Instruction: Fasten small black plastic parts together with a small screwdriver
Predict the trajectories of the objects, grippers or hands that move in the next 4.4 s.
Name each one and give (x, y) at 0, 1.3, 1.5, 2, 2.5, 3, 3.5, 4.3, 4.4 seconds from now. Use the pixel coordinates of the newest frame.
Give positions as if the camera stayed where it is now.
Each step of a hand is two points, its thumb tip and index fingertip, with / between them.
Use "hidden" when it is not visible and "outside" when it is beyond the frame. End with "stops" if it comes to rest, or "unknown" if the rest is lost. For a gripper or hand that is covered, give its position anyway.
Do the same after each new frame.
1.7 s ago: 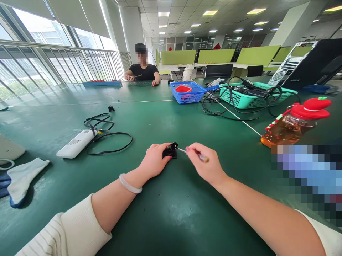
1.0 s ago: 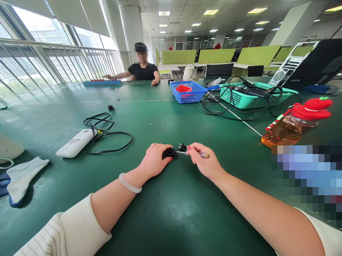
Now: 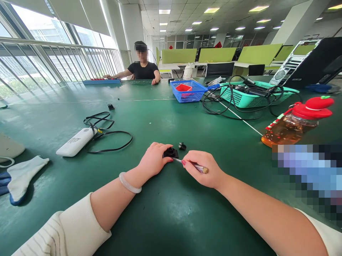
small clear-handled screwdriver: (192, 165) (190, 157) (191, 157) (202, 146) (195, 152) (199, 149) stops
black plastic square housing: (170, 154) (170, 151) (167, 150) (166, 152) (165, 152) (163, 162) (160, 174) (71, 181) (71, 181)
small black insert with metal pins: (182, 146) (182, 146) (182, 146) (182, 146) (174, 154) (174, 155) (167, 179) (52, 179) (57, 181)
left hand: (172, 158)/(172, 146) (169, 154)/(173, 144) (164, 149)/(169, 141) (155, 147)/(159, 140) (168, 153)/(169, 142) (177, 163)/(179, 149) (165, 177)/(170, 172) (50, 174)/(57, 165) (55, 177)/(61, 172)
right hand: (184, 161)/(188, 171) (183, 156)/(185, 163) (186, 157)/(185, 160) (197, 140)/(197, 148) (190, 146)/(189, 154) (195, 143)/(193, 152) (193, 145)/(192, 153) stops

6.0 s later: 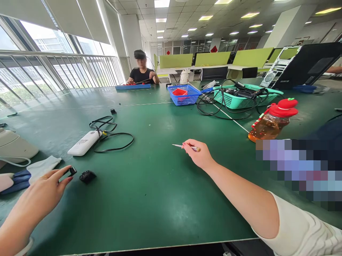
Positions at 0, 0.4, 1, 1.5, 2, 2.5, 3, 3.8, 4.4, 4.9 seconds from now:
small clear-handled screwdriver: (188, 147) (187, 147) (187, 147) (186, 147) (186, 145) (184, 162) (183, 162) (181, 164) (183, 162) (184, 160)
black plastic square housing: (87, 177) (90, 173) (84, 174) (127, 171) (171, 151) stops
small black insert with metal pins: (73, 171) (87, 171) hidden hidden hidden hidden hidden hidden hidden hidden
left hand: (72, 174)/(73, 166) (91, 172)/(91, 164) (93, 170)/(85, 166) (129, 172)/(131, 165) (173, 154)/(176, 143) (172, 156)/(172, 148) stops
right hand: (183, 144)/(183, 150) (183, 143)/(183, 151) (183, 144)/(183, 151) (181, 145)/(181, 151) (182, 146)/(181, 148) (176, 160)/(181, 165) (174, 162)/(178, 165) (173, 164)/(178, 166) (175, 159)/(178, 164) (177, 156)/(180, 163)

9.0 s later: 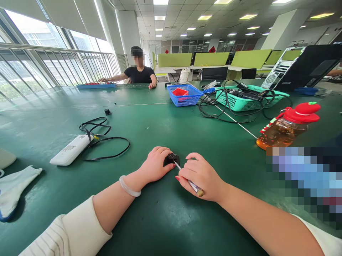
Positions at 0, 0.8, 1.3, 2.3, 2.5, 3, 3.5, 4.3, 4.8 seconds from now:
small clear-handled screwdriver: (189, 178) (195, 171) (200, 154) (196, 156) (196, 155) (193, 148) stops
right hand: (179, 174)/(184, 182) (186, 164)/(190, 175) (194, 142)/(200, 157) (190, 148)/(194, 158) (191, 147)/(196, 158) (196, 143)/(191, 147) (194, 143)/(192, 146) (192, 147)/(197, 138) (192, 144)/(199, 137)

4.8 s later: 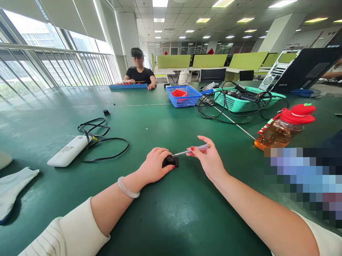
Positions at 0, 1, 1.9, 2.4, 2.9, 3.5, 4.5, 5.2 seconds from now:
small clear-handled screwdriver: (192, 150) (191, 149) (191, 149) (191, 150) (191, 150) (191, 151) (198, 154) (190, 153)
left hand: (173, 166)/(173, 159) (173, 166)/(173, 158) (173, 166)/(173, 158) (174, 164)/(173, 158) (174, 164)/(174, 157) (174, 164)/(174, 157) (169, 172)/(180, 149) (172, 167)/(176, 148)
right hand: (191, 145)/(198, 137) (195, 144)/(198, 145) (194, 143)/(198, 146) (194, 143)/(199, 147) (195, 143)/(199, 147) (194, 143)/(198, 147) (202, 142)/(204, 144) (188, 154)/(189, 141)

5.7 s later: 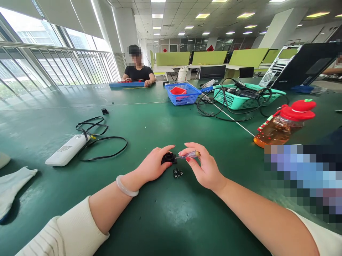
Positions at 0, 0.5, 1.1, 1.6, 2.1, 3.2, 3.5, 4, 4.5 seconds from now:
small clear-handled screwdriver: (188, 156) (188, 156) (185, 163) (183, 162) (185, 159) (196, 160) (198, 159) (200, 157) (202, 157)
black plastic square housing: (169, 159) (169, 158) (169, 159) (168, 158) (169, 158) (170, 158) (169, 159) (168, 162) (150, 186)
small black insert with metal pins: (178, 174) (178, 174) (178, 174) (178, 174) (178, 174) (178, 174) (177, 173) (178, 175) (160, 195)
left hand: (170, 163)/(175, 147) (171, 163)/(176, 149) (173, 164)/(176, 150) (174, 163)/(177, 151) (172, 164)/(177, 151) (163, 152)/(166, 152) (177, 165)/(179, 149) (182, 179)/(179, 158) (156, 193)/(156, 183)
right hand: (188, 157)/(184, 146) (185, 158)/(182, 147) (183, 165)/(177, 159) (181, 164)/(174, 154) (184, 160)/(180, 153) (194, 153)/(191, 147) (195, 152)/(193, 147) (197, 150)/(194, 145) (198, 149)/(196, 144)

